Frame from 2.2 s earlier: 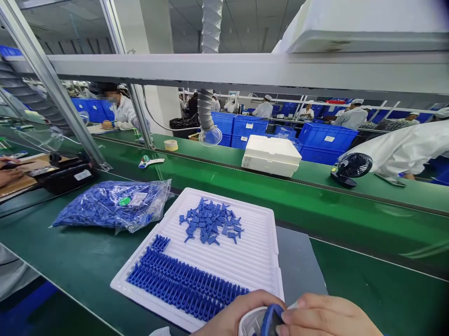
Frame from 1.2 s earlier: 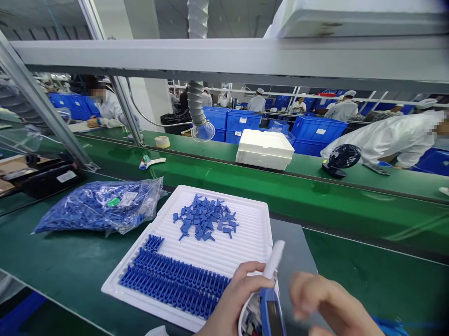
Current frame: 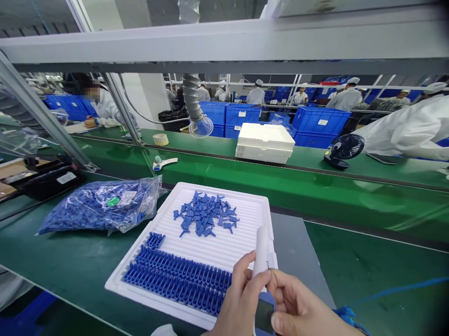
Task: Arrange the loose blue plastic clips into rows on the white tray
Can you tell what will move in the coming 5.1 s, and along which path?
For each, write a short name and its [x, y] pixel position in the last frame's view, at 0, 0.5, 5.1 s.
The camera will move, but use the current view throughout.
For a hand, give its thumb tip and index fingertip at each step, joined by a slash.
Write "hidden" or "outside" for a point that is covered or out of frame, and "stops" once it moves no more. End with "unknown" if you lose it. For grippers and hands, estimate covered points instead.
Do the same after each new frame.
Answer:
white and blue thermometer housing: [262, 285] [256, 286] [422, 270]
left hand: [264, 302]/[264, 269] [247, 284]/[259, 264] unknown
right hand: [273, 318]/[274, 300] [285, 290]/[275, 280] unknown

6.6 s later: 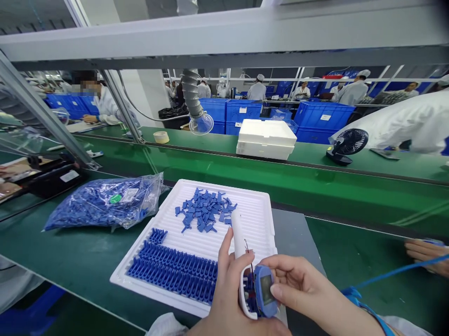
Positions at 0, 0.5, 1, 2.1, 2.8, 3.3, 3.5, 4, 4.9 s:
white and blue thermometer housing: [253, 275] [251, 280] [254, 288] hidden hidden hidden hidden hidden hidden
blue plastic clip: hidden hidden hidden hidden [201, 229] [200, 232] [189, 235] hidden hidden
blue plastic clip: hidden hidden hidden hidden hidden hidden [186, 212] [155, 208] hidden
left hand: outside/[253, 256] [283, 322]/[255, 263] outside/[264, 273] [180, 225]/[186, 228] [185, 229]/[187, 226] [186, 225]/[190, 225] [179, 214]/[186, 212] [152, 209]/[161, 196] [162, 228]/[176, 220]
right hand: [267, 287]/[255, 276] [257, 300]/[259, 290] [259, 311]/[255, 297] [277, 225]/[272, 220] [207, 226]/[207, 231] [205, 227]/[204, 233] [194, 230]/[195, 236] [167, 231]/[168, 231] [178, 231]/[179, 233]

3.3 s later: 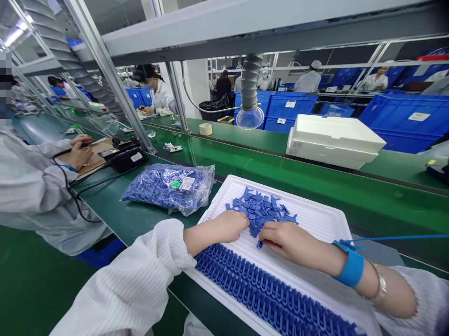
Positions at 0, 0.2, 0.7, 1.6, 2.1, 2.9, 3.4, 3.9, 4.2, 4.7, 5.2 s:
blue plastic clip: [260, 244] [248, 243] hidden hidden hidden hidden hidden hidden hidden hidden hidden
blue plastic clip: hidden [240, 215] [213, 205] hidden hidden hidden hidden hidden hidden hidden hidden
blue plastic clip: hidden hidden hidden [229, 232] [221, 229] hidden hidden hidden hidden hidden hidden
left hand: [240, 229]/[242, 230] [234, 216]/[240, 215] [211, 206]/[219, 194] [220, 228]/[232, 223] [222, 236]/[238, 212] [219, 224]/[225, 214] [217, 230]/[230, 218] [216, 231]/[232, 215] [221, 235]/[237, 206] [228, 239]/[238, 200] [228, 242]/[239, 201]
right hand: [266, 240]/[265, 246] [255, 240]/[254, 247] [222, 231]/[222, 232] [232, 234]/[233, 237] [230, 233]/[228, 232] [232, 206]/[228, 206] [234, 228]/[234, 232] [234, 234]/[230, 236] [240, 226]/[233, 226] [239, 217]/[236, 219] [242, 217]/[239, 219]

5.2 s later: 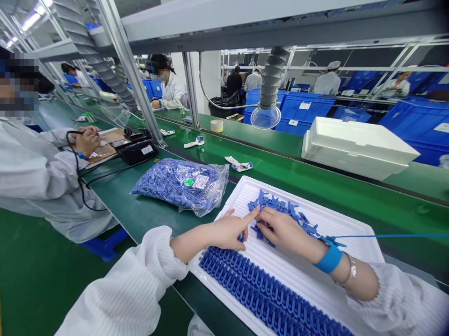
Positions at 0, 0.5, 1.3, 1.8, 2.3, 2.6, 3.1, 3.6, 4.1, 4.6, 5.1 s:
blue plastic clip: [259, 232] [244, 239] hidden hidden hidden hidden hidden hidden hidden hidden hidden
blue plastic clip: hidden hidden hidden hidden [280, 245] [277, 244] [264, 254] [253, 251] hidden hidden hidden
blue plastic clip: hidden hidden hidden hidden hidden hidden hidden hidden hidden [273, 239] [269, 250]
left hand: [244, 250]/[259, 207] [245, 252]/[260, 209] [245, 251]/[259, 210] [245, 253]/[260, 210] [250, 256]/[265, 213] [251, 254]/[269, 218] [250, 254]/[269, 219] [248, 251]/[268, 216] [254, 252]/[266, 249] [253, 252]/[260, 253] [255, 252]/[261, 255]
right hand: [261, 224]/[256, 226] [254, 244]/[252, 251] [264, 235]/[258, 238] [254, 248]/[253, 250] [280, 233]/[271, 235] [280, 238]/[275, 239] [273, 247]/[265, 249] [268, 245]/[259, 239] [282, 241]/[277, 246] [284, 242]/[277, 243] [281, 255]/[271, 261]

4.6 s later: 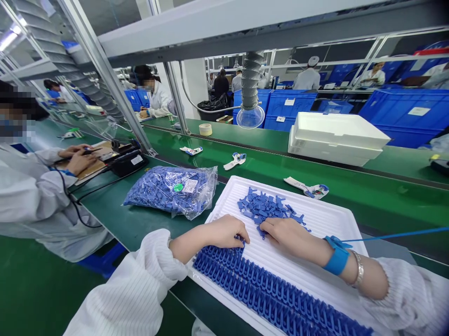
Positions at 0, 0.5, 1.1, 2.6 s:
blue plastic clip: [262, 232] [257, 243] [246, 248] hidden
left hand: [243, 247]/[250, 247] [244, 247]/[251, 248] [244, 245]/[247, 245] [245, 242]/[251, 231]
right hand: [272, 234]/[266, 235] [268, 246]/[260, 253] [253, 247]/[255, 254] [264, 231]/[256, 234]

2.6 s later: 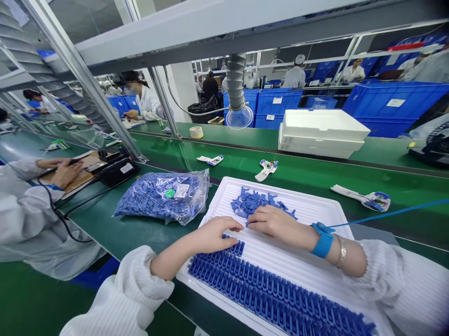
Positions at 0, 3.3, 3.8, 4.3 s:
white and blue thermometer housing: [366, 199] outside hidden hidden

